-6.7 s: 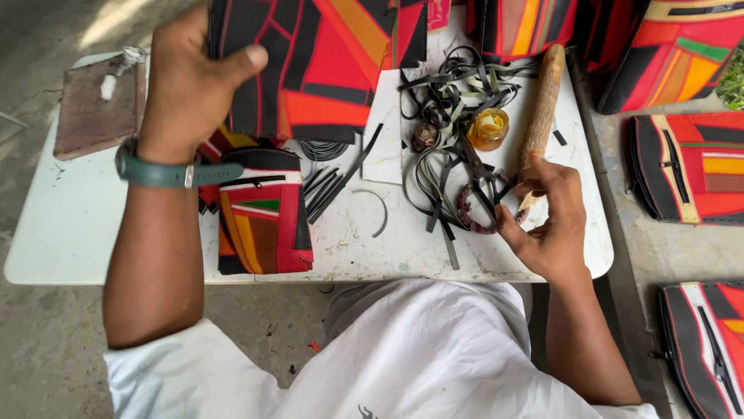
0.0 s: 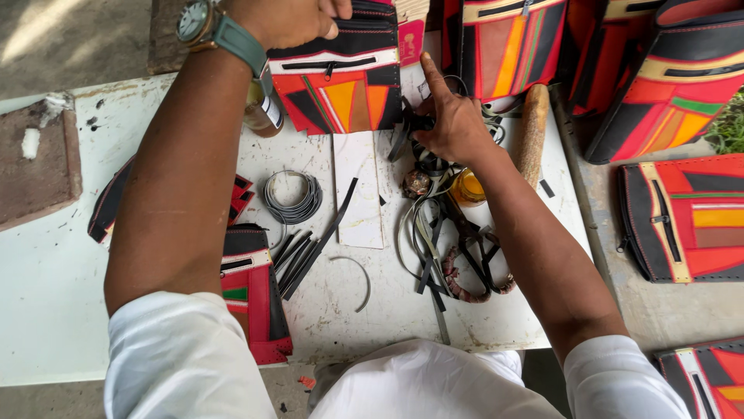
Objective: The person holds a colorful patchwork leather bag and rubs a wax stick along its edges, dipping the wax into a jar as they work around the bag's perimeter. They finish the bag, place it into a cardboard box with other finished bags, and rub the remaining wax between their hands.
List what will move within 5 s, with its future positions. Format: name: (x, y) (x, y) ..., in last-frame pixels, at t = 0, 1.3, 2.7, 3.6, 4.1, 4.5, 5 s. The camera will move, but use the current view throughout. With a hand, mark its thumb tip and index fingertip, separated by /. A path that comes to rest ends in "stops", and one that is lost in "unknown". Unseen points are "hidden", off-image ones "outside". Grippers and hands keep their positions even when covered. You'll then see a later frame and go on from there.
patchwork leather bag with white zipper strip: (337, 72) (571, 97) outside outside outside outside outside
patchwork leather bag with cream zipper strip: hidden (328, 68) outside outside outside outside outside
left hand: (337, 32)/(340, 14) (344, 10)/outside outside outside outside outside outside
right hand: (420, 137)/(431, 49) (625, 83)/outside outside outside outside outside outside

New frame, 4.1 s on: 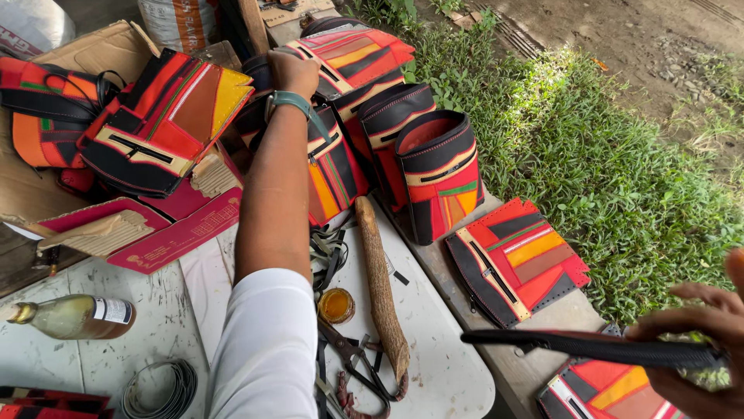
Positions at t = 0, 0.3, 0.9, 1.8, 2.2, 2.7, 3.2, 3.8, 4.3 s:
patchwork leather bag with white zipper strip: (595, 347) (534, 281) (471, 98) (423, 113) hidden hidden hidden hidden hidden
patchwork leather bag with cream zipper strip: (346, 58) (332, 95) (332, 95) (332, 95) hidden hidden hidden hidden hidden
red patchwork leather bag with tan zipper strip and yellow stripe: (516, 261) (516, 261) (516, 261) (516, 261) (516, 261) (516, 261) (516, 261) (588, 294) (363, 369)
left hand: (318, 50)/(268, 43) (446, 202)/(447, 166) (391, 130)/(389, 113) (346, 144)/(339, 145) (368, 290)/(392, 243) (392, 385)/(400, 326) (459, 344)/(448, 322) (539, 310)/(538, 282) outside/(246, 379)
right hand: (648, 357)/(642, 328) (588, 293)/(653, 177) (698, 280)/outside (643, 286)/(736, 240) (388, 391)/(409, 296) (379, 346)/(403, 266) (517, 336)/(501, 271) (642, 366)/outside (430, 385)/(457, 269)

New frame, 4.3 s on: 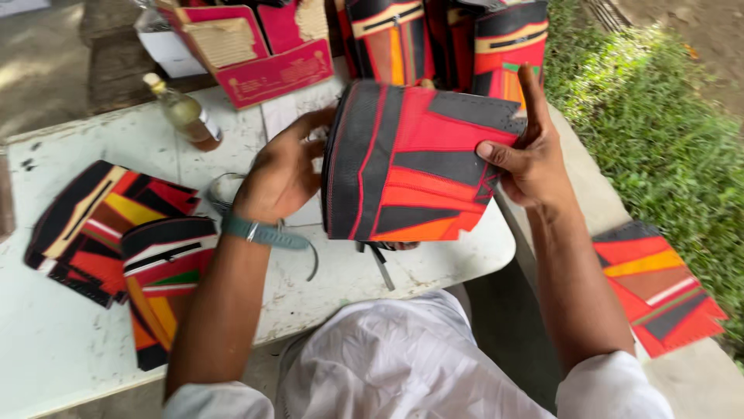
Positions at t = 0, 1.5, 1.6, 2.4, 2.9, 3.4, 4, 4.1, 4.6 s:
red patchwork leather bag with tan zipper strip and yellow stripe: (418, 163) (445, 117) (407, 117) (270, 161) (299, 171) (304, 165) (302, 168) (299, 166) (298, 161)
left hand: (300, 141)/(340, 114) (412, 237)/(388, 176) (385, 190)/(374, 170) (265, 205)/(241, 183) (293, 219)/(270, 190) (295, 221)/(275, 195) (292, 221)/(268, 192) stops
right hand: (481, 147)/(523, 68) (471, 123)/(489, 77) (453, 128)/(479, 75) (403, 178)/(389, 152) (446, 201)/(434, 141) (437, 193)/(420, 136) (433, 186)/(421, 133) (435, 174)/(433, 124) (416, 218)/(386, 178)

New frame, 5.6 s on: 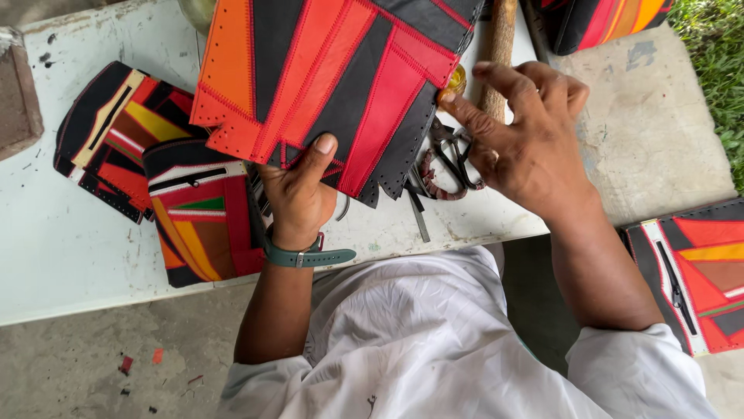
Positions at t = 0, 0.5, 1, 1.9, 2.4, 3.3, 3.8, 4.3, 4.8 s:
red patchwork leather bag with tan zipper strip and yellow stripe: (331, 72) (316, 67) (298, 73) (255, 45) (272, 43) (267, 52) (257, 55) (255, 54) (270, 58)
left hand: (328, 140)/(298, 112) (324, 132)/(288, 107) (319, 132)/(282, 109) (321, 123)/(296, 93) (333, 107)/(304, 81) (363, 141)/(337, 108) (351, 134)/(335, 104) (336, 126)/(318, 101) (345, 129)/(327, 104)
right hand: (478, 147)/(449, 109) (455, 160)/(420, 119) (432, 185)/(412, 136) (445, 118)/(449, 94) (465, 159)/(456, 91) (439, 208)/(435, 123) (446, 211)/(427, 164) (453, 113)/(450, 84) (476, 148)/(467, 102)

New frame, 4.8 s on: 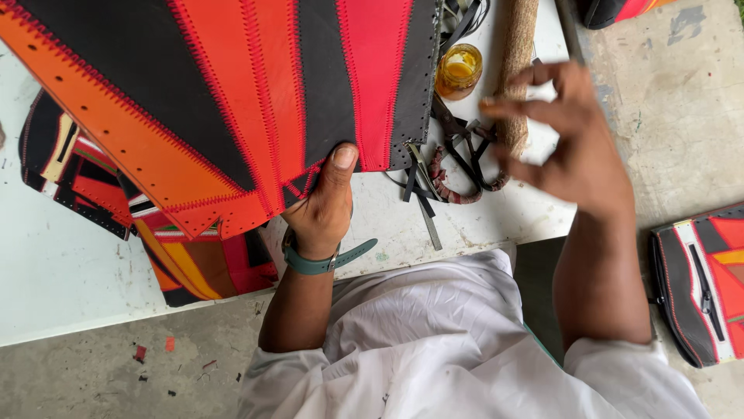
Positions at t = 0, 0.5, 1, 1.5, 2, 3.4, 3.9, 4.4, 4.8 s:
red patchwork leather bag with tan zipper strip and yellow stripe: (250, 76) (264, 88) (280, 93) (279, 79) (357, 43) (408, 159) (319, 100) (330, 103) (291, 112)
left hand: (346, 153)/(323, 126) (378, 179)/(362, 148) (378, 175)/(365, 145) (373, 164)/(355, 134) (348, 146)/(352, 112) (255, 317)/(335, 189) (305, 189)/(275, 136) (306, 174)/(305, 137) (279, 183)/(269, 141)
right hand: (498, 159)/(489, 109) (464, 267)/(450, 173) (465, 248)/(452, 189) (468, 240)/(450, 193) (481, 255)/(472, 170) (490, 177)/(514, 41) (582, 194)/(661, 90) (514, 312)/(510, 250) (493, 116)/(484, 69)

